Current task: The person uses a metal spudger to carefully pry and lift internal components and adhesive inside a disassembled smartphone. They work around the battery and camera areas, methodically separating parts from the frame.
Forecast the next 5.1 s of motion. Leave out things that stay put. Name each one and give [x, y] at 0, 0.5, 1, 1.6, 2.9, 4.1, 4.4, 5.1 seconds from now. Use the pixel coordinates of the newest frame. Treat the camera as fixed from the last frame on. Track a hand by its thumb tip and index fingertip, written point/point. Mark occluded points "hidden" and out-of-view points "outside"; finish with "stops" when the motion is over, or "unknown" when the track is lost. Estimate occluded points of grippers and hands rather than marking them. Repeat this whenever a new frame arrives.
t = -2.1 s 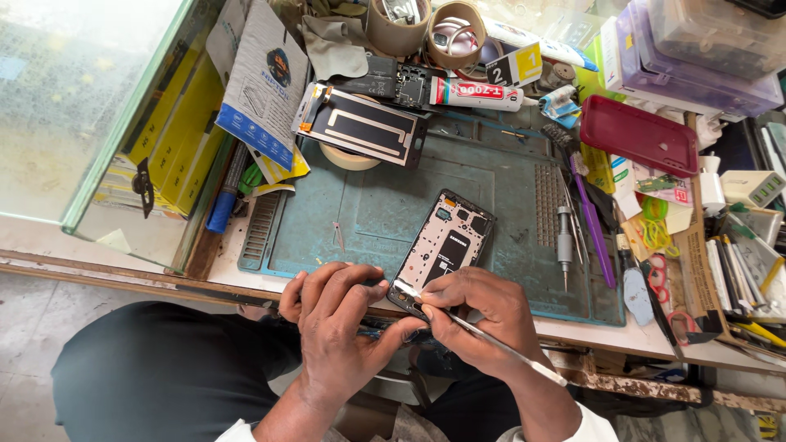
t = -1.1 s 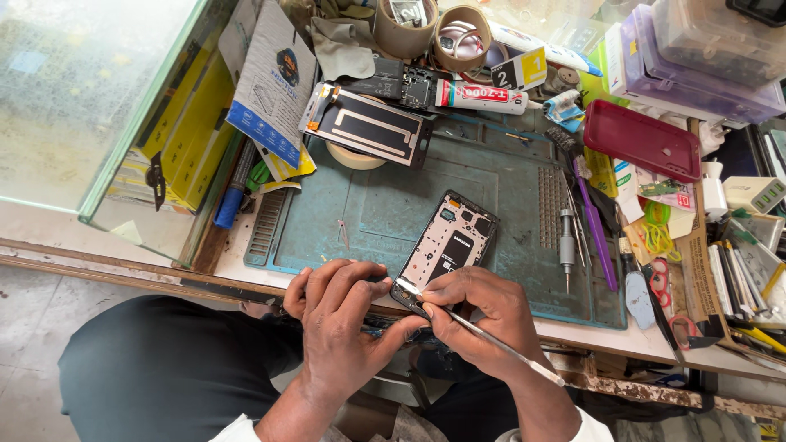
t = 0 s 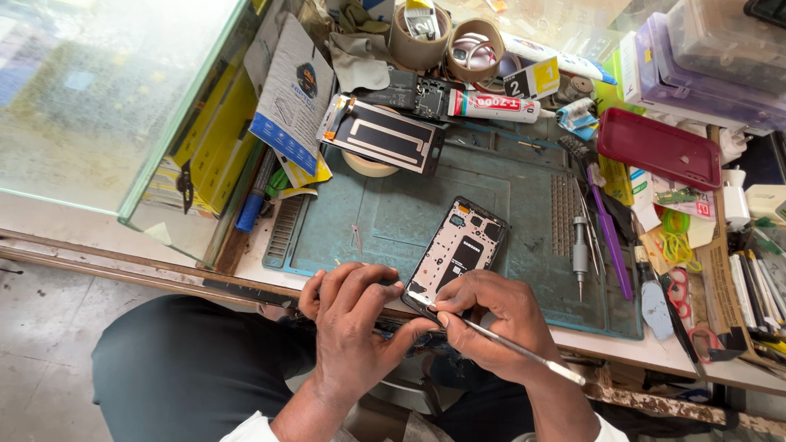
metal spudger: [497, 339] [509, 331] [509, 334] [511, 336] [508, 337] [546, 326] [583, 292] [500, 313]
left hand: [436, 325]/[398, 297] [409, 296]/[407, 290] [405, 287]/[393, 296] [406, 298]/[402, 296] [397, 290]/[395, 279] [470, 306]/[455, 311] [426, 365]/[420, 357] [405, 313]/[390, 298]
right hand: [447, 319]/[447, 311] [462, 308]/[458, 296] [453, 305]/[448, 293] [460, 304]/[454, 291] [457, 297]/[454, 285] [512, 281]/[508, 274] [549, 225]/[558, 230] [451, 306]/[447, 297]

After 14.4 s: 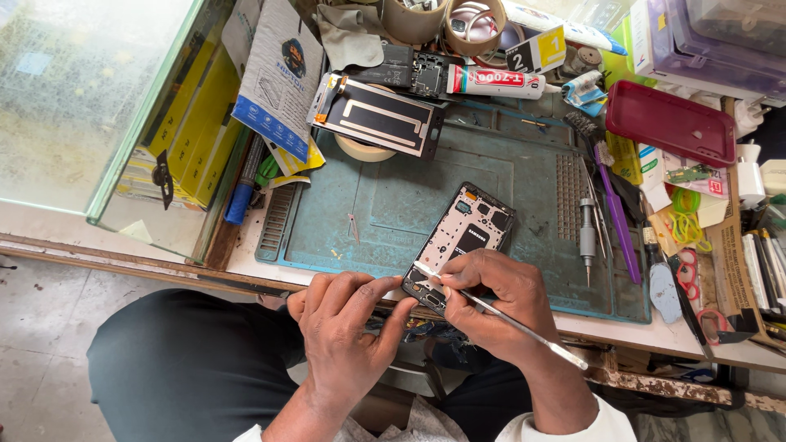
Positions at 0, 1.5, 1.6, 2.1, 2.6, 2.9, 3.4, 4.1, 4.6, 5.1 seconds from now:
metal spudger: [500, 316] [498, 317] [499, 315] [499, 310] [513, 312] [514, 313] [517, 307] [519, 301] [516, 307] [616, 311]
left hand: [414, 303]/[395, 282] [412, 304]/[396, 282] [412, 303]/[395, 283] [412, 303]/[395, 283] [422, 264]/[405, 261] [426, 254]/[415, 253] [422, 238]/[414, 232] [412, 220]/[396, 227] [411, 345]/[400, 334] [544, 249]/[536, 231]
right hand: [449, 294]/[452, 288] [446, 299]/[449, 290] [447, 293]/[451, 289] [451, 284]/[450, 278] [461, 283]/[460, 271] [463, 282]/[465, 271] [474, 276]/[469, 263] [472, 263]/[464, 250] [453, 279]/[453, 265] [621, 278]/[619, 256]

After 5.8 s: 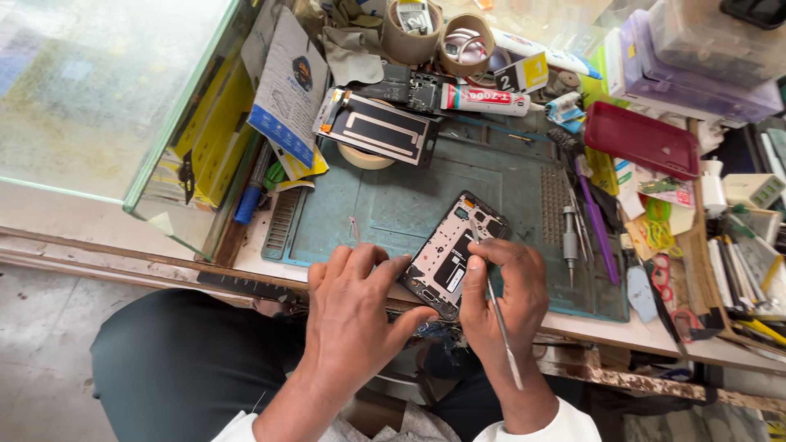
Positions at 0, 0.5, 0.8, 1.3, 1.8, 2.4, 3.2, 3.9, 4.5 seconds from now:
metal spudger: [495, 303] [507, 301] [487, 292] [497, 289] [492, 301] [493, 301] [493, 306] [481, 316] [501, 296]
disassembled Samsung smartphone frame: [453, 254] [437, 254] [438, 255] [438, 249] [440, 245] [438, 250] stops
left hand: [433, 318]/[405, 258] [425, 324]/[392, 271] [421, 323]/[393, 280] [423, 318]/[395, 280] [427, 319]/[395, 285] [425, 319]/[393, 284] [424, 319]/[392, 284] [425, 320]/[393, 283] [423, 319]/[388, 273]
right hand: [474, 257]/[477, 248] [467, 259]/[471, 246] [444, 285]/[438, 273] [441, 282]/[437, 275] [434, 279]/[434, 270] [437, 282]/[435, 274] [437, 281]/[437, 274] [430, 285]/[434, 276] [445, 273]/[444, 261]

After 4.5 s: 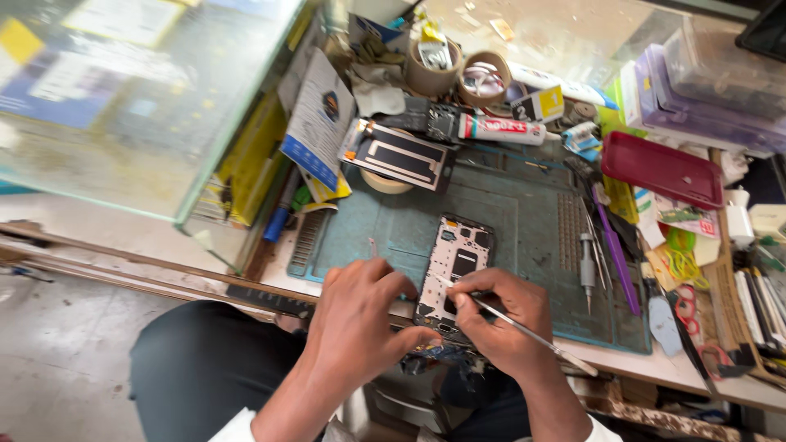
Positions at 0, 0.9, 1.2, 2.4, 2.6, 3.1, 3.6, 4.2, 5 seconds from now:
metal spudger: [516, 324] [509, 327] [501, 324] [559, 336] [579, 304] [526, 320] [514, 311] [505, 311] [505, 323]
left hand: [438, 342]/[407, 296] [419, 272]/[416, 262] [432, 270]/[420, 255] [467, 283]/[450, 279] [438, 324]/[413, 285] [429, 340]/[407, 297] [431, 342]/[410, 303] stops
right hand: [462, 298]/[460, 287] [462, 293]/[460, 283] [459, 283]/[451, 278] [516, 269]/[515, 264] [551, 259]/[552, 250] [475, 291]/[473, 278] [457, 296]/[459, 285] [451, 296]/[459, 287] [450, 298]/[460, 290]

